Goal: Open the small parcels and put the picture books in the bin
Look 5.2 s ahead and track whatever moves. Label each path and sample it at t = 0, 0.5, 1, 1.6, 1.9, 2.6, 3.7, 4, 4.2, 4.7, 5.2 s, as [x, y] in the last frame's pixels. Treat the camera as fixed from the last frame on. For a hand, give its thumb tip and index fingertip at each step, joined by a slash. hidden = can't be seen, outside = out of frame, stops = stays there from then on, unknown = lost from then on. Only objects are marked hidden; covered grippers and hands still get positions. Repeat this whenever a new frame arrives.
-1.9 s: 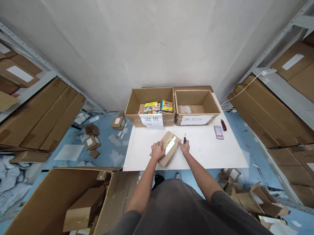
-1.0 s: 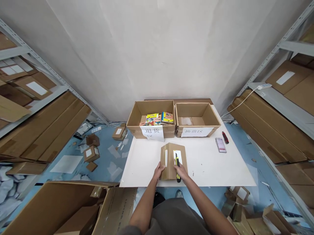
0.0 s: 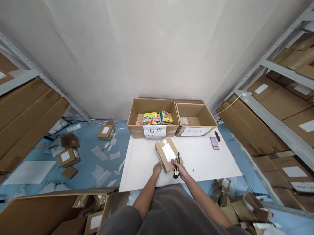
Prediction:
small cardboard parcel with white label: [167, 154] [169, 156] [168, 155] [170, 154] [170, 154] [170, 153] [159, 157] stops
yellow and black utility knife: [177, 166] [171, 147] [168, 146] [176, 162] [177, 166] hidden [178, 167] [178, 171] [183, 169] [178, 167] [178, 167]
left hand: [163, 160]/[161, 160] [168, 159]/[164, 145] [167, 158]/[164, 145] [167, 158]/[163, 146] [167, 157]/[164, 146] [165, 168]/[174, 161] [167, 171]/[167, 157] [167, 169]/[167, 156] [167, 161]/[167, 151] [167, 159]/[167, 148] [167, 158]/[167, 149]
right hand: [175, 162]/[174, 160] [169, 150]/[170, 144] [165, 151]/[167, 143] [176, 168]/[175, 162] [182, 176]/[178, 168] unknown

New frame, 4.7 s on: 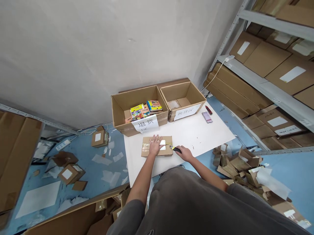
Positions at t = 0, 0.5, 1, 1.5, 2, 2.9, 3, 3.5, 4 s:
small cardboard parcel with white label: [157, 146] [158, 147] [157, 146] [158, 146] [157, 145] [165, 145] [161, 147] [161, 151] [161, 151]
yellow and black utility knife: [177, 150] [177, 150] [187, 147] [185, 142] [175, 139] [180, 139] [174, 133] [178, 140] [179, 142]
left hand: [165, 146]/[162, 136] [165, 145]/[162, 137] [163, 142]/[161, 137] [164, 144]/[161, 137] [158, 146]/[153, 140] [167, 159]/[170, 148] [170, 158]/[168, 146] stops
right hand: [176, 152]/[176, 149] [177, 150]/[177, 147] [187, 149]/[187, 147] [183, 145]/[184, 143] [170, 142]/[175, 139] [174, 143]/[179, 138] [170, 140]/[174, 134] [177, 141]/[176, 141] [179, 145]/[180, 145]

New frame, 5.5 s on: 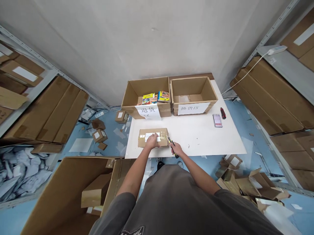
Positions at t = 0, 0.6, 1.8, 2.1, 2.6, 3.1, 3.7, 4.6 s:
yellow and black utility knife: [173, 146] [172, 137] [173, 144] [172, 143] [166, 139] [170, 140] [168, 140] [188, 143]
left hand: [159, 148]/[157, 137] [159, 148]/[158, 137] [158, 140]/[156, 131] [158, 138]/[155, 128] [157, 137]/[156, 130] [158, 138]/[156, 130] [156, 136]/[155, 130] [156, 135]/[154, 129]
right hand: [169, 142]/[170, 147] [169, 138]/[174, 141] [172, 141]/[172, 148] [170, 141]/[170, 144] [166, 140]/[169, 140] [169, 141]/[172, 141] [170, 140]/[173, 140] [189, 140]/[189, 141]

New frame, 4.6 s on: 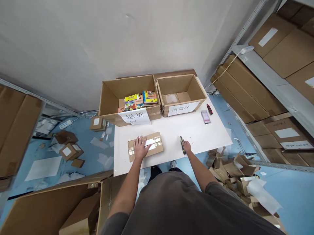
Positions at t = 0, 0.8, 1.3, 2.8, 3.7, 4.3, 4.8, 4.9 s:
small cardboard parcel with white label: [146, 146] [146, 146] [140, 146] [138, 149] [133, 152] stops
pink and white picture book: hidden hidden hidden [135, 154] [134, 154] [132, 154] [124, 155] [123, 153]
left hand: [150, 144]/[146, 137] [150, 144]/[146, 138] [130, 152]/[128, 148] [131, 168]/[128, 169] [125, 171]/[124, 171] [126, 171]/[124, 171] [123, 171]/[122, 172] [122, 171]/[121, 172]
right hand: [184, 141]/[184, 142] [158, 150]/[162, 144] unknown

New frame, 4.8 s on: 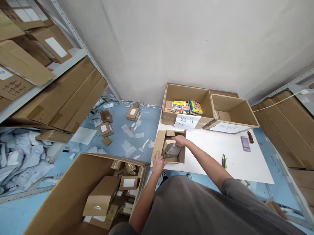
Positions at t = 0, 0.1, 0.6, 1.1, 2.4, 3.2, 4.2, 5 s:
pink and white picture book: [172, 149] [173, 147] [205, 147] [194, 155] [194, 152] [205, 145] [214, 136] [213, 134]
thin white wrapping sheet: hidden hidden [191, 139] [186, 149] [189, 156] stops
left hand: [166, 163]/[165, 163] [165, 162]/[164, 163] [161, 161]/[161, 160] [183, 166]/[185, 161] [186, 154]/[185, 152] [199, 152]/[196, 145] [218, 151]/[211, 135] [208, 142]/[199, 131]
right hand: [176, 145]/[173, 141] [180, 143]/[178, 139] [213, 144]/[210, 141] [198, 148]/[194, 143] [210, 158]/[210, 156] [213, 150]/[212, 145] [217, 158]/[218, 142] [222, 150]/[221, 137]

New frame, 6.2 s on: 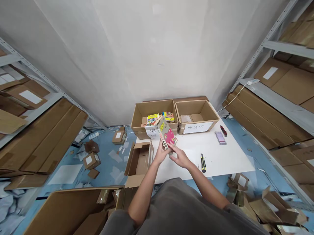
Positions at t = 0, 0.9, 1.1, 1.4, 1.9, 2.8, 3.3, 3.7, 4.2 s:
pink and white picture book: [167, 133] [174, 142] [170, 137] [162, 127] [148, 123] stops
thin white wrapping sheet: [176, 163] [176, 163] [176, 163] [176, 163] [176, 163] [176, 163] [176, 163] [178, 157] [148, 142]
left hand: [172, 148]/[164, 135] [173, 152]/[168, 138] [167, 144]/[162, 134] [153, 130]/[149, 124] [136, 120]/[132, 116] [172, 154]/[166, 147] [172, 168]/[169, 164] [182, 168]/[182, 166] [135, 177]/[136, 169]
right hand: [171, 155]/[169, 143] [193, 147]/[188, 138] [186, 140]/[181, 132] [169, 126]/[167, 120] [153, 116]/[155, 113] [186, 147]/[186, 142] [188, 173]/[186, 167] [179, 166]/[179, 163] [143, 152]/[145, 150]

